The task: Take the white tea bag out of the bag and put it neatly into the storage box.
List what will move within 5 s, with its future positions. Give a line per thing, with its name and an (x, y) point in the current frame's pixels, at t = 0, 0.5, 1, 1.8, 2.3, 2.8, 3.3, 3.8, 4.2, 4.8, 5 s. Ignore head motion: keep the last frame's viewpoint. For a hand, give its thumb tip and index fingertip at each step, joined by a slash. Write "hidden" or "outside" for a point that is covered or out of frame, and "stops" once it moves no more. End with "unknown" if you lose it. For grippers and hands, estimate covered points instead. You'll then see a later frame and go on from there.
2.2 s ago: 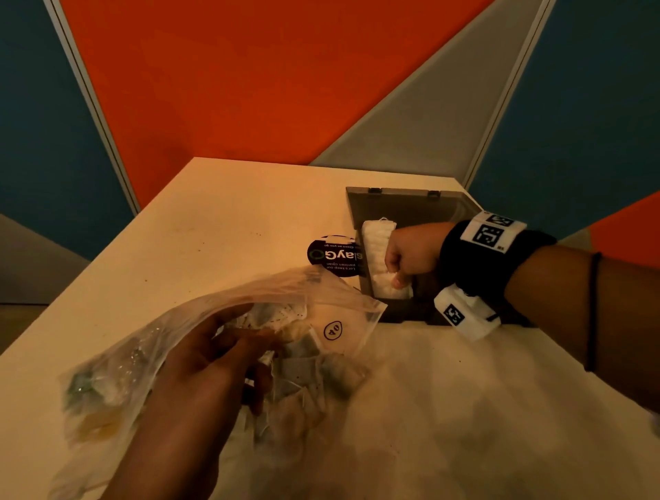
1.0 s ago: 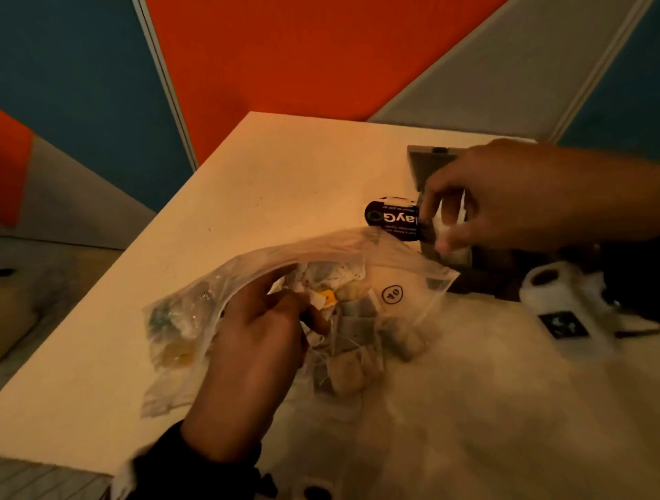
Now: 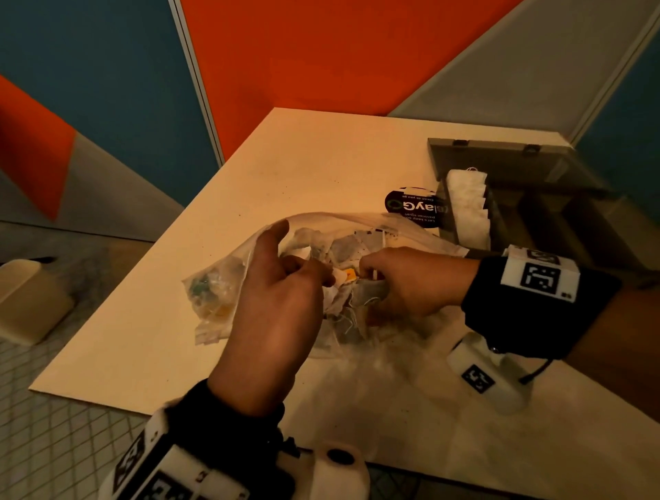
clear plastic zip bag: (315, 278) (303, 273) (298, 275) (302, 280) stops
white tea bag: hidden hidden hidden (346, 272) (357, 282) (343, 290) (341, 282) (346, 293) (354, 292) (362, 296) (365, 296)
white tea bag: hidden hidden hidden hidden hidden (350, 361) (352, 358) (385, 325) (430, 317) (418, 354) (412, 351)
left hand: (327, 258)/(299, 205) (323, 301)/(336, 245) (312, 307)/(313, 230) (332, 254)/(340, 273) (352, 257)/(361, 271) (328, 259)/(347, 269) (323, 249)/(343, 246) (326, 266)/(350, 268) (338, 269)/(360, 278) (352, 276)/(382, 278) (354, 274)/(384, 277)
right hand: (362, 323)/(361, 287) (359, 244)/(357, 235) (312, 290)/(304, 269) (336, 268)/(331, 254) (362, 261)/(368, 268) (405, 255)/(390, 249) (372, 282)/(377, 288) (404, 240)/(407, 245) (459, 184)/(443, 205) (416, 316)/(437, 322) (416, 350)/(443, 355)

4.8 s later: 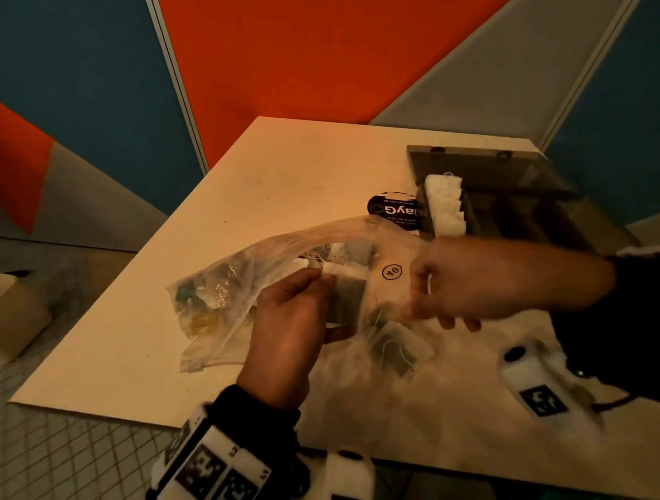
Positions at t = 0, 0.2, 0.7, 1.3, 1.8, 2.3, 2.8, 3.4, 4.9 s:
white tea bag: (344, 295) (347, 295) (376, 285) (388, 297) (384, 292) (391, 297) (404, 302) (411, 306) (421, 317)
white tea bag: (399, 348) (394, 347) (395, 296) hidden hidden hidden hidden hidden hidden
left hand: (335, 277)/(363, 277) (337, 275)/(364, 276) (371, 270)/(400, 265) (382, 286)/(405, 273) (382, 280)/(396, 261) (381, 286)/(404, 274) (387, 291)/(408, 298) (396, 296)/(405, 318) (403, 307)/(417, 327)
right hand: (397, 312)/(416, 318) (398, 346)/(424, 350) (389, 268)/(387, 288) (392, 277)/(389, 292) (417, 298)/(434, 304) (384, 270)/(389, 275) (417, 237)/(410, 255) (393, 278)/(391, 281) (432, 207)/(416, 221)

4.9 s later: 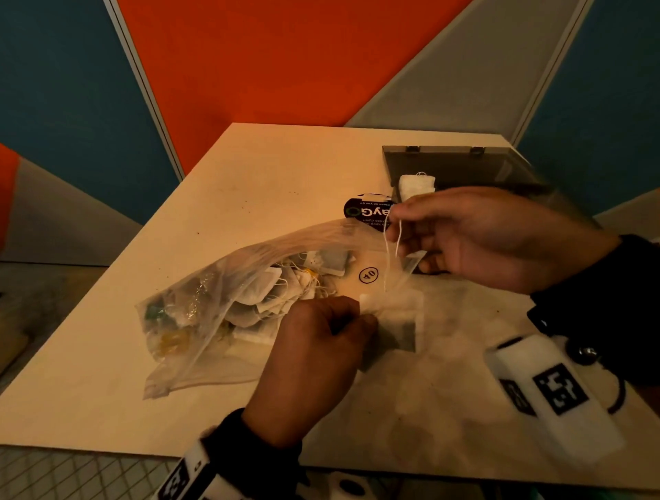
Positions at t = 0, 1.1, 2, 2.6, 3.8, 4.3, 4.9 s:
white tea bag: (391, 323) (363, 307) (306, 310) (247, 314) (351, 317) (364, 317) (355, 318)
white tea bag: hidden hidden hidden hidden (372, 289) (391, 296) (410, 300)
left hand: (374, 313)/(388, 333) (341, 284)/(366, 280) (299, 290)/(329, 291) (245, 289)/(274, 288) (343, 293)/(372, 307) (357, 297)/(385, 302) (350, 292)/(380, 305)
right hand: (395, 211)/(382, 226) (373, 297)/(382, 299) (311, 290)/(322, 295) (269, 294)/(250, 272) (408, 274)/(408, 291) (442, 263)/(436, 255) (423, 293)/(420, 296)

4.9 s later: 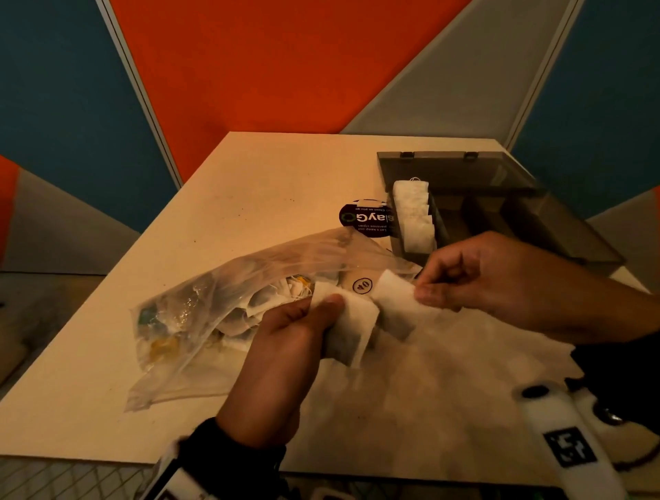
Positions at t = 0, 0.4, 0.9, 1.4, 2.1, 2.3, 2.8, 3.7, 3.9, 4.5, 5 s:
clear plastic zip bag: (258, 306) (258, 306) (258, 306) (258, 306) (258, 306) (258, 306) (258, 306) (266, 292) (270, 293) (266, 295) (258, 297)
white tea bag: (345, 324) (369, 341) (382, 339) (398, 339) (440, 198) (430, 219) (421, 238) (405, 229) stops
white tea bag: (400, 304) (385, 362) hidden hidden hidden hidden hidden hidden hidden hidden hidden
left hand: (341, 298)/(371, 310) (388, 327)/(408, 336) (387, 302)/(409, 318) (405, 316)/(407, 310) (341, 292)/(333, 278) (331, 288)/(327, 275) (318, 290)/(327, 278) (278, 277)/(270, 210) (267, 274)/(271, 212) (241, 285)/(248, 227) (244, 261)/(267, 269)
right hand: (413, 297)/(410, 301) (397, 338)/(392, 341) (386, 312)/(387, 311) (384, 320)/(390, 319) (436, 189)/(442, 186) (425, 209)/(428, 205) (409, 236)/(415, 230) (372, 206)/(370, 190) (334, 328)/(317, 304) (265, 296)/(283, 284) (249, 331)/(255, 271)

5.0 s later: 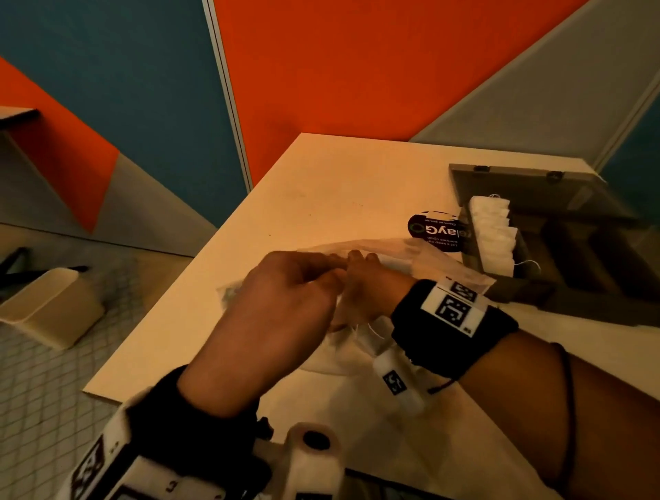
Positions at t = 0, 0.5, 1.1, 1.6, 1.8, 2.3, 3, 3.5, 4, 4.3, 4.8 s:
clear plastic zip bag: (345, 299) (330, 284) (338, 284) stops
white tea bag: hidden hidden hidden (393, 259) (393, 259) (385, 272) (385, 261) (386, 278) (390, 366) (382, 373) (379, 369)
left hand: (342, 263)/(368, 275) (352, 291)/(352, 263) (372, 248)/(350, 223) (383, 256)/(386, 244) (393, 252)/(389, 256) (372, 257)/(370, 272) (384, 248)/(391, 260) (370, 258)/(380, 275) (382, 338)/(386, 354) (397, 361)/(393, 357) (381, 357)/(384, 357)
right hand: (320, 328)/(326, 270) (356, 256)/(349, 241) (364, 242)/(362, 257) (392, 265)/(391, 259) (399, 252)/(395, 258) (409, 248)/(396, 254) (386, 251)/(386, 262) (458, 276)/(460, 288) (409, 352)/(395, 330) (397, 354)/(399, 364) (455, 321)/(462, 329)

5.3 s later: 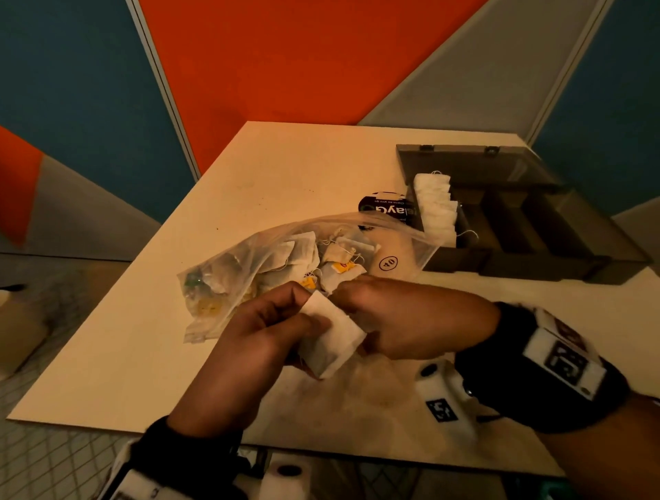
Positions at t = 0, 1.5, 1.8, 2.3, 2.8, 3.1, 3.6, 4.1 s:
white tea bag: (329, 334) (367, 299) (371, 307) (370, 304) (365, 295) (383, 299) (379, 291) (380, 300)
white tea bag: hidden (456, 258) (429, 295) (389, 309) (382, 307) hidden hidden hidden
left hand: (331, 323)/(332, 325) (359, 286)/(376, 285) (366, 278)/(377, 285) (380, 279)/(407, 298) (376, 298)/(388, 296) (371, 286)/(387, 289) (357, 267)/(380, 269) (374, 284)/(392, 280)
right hand: (352, 348)/(318, 321) (449, 232)/(445, 211) (412, 255)/(407, 268) (382, 279)/(379, 271) (386, 247)/(383, 271) (402, 279)/(410, 284) (400, 290)/(401, 305) (408, 260)/(397, 247)

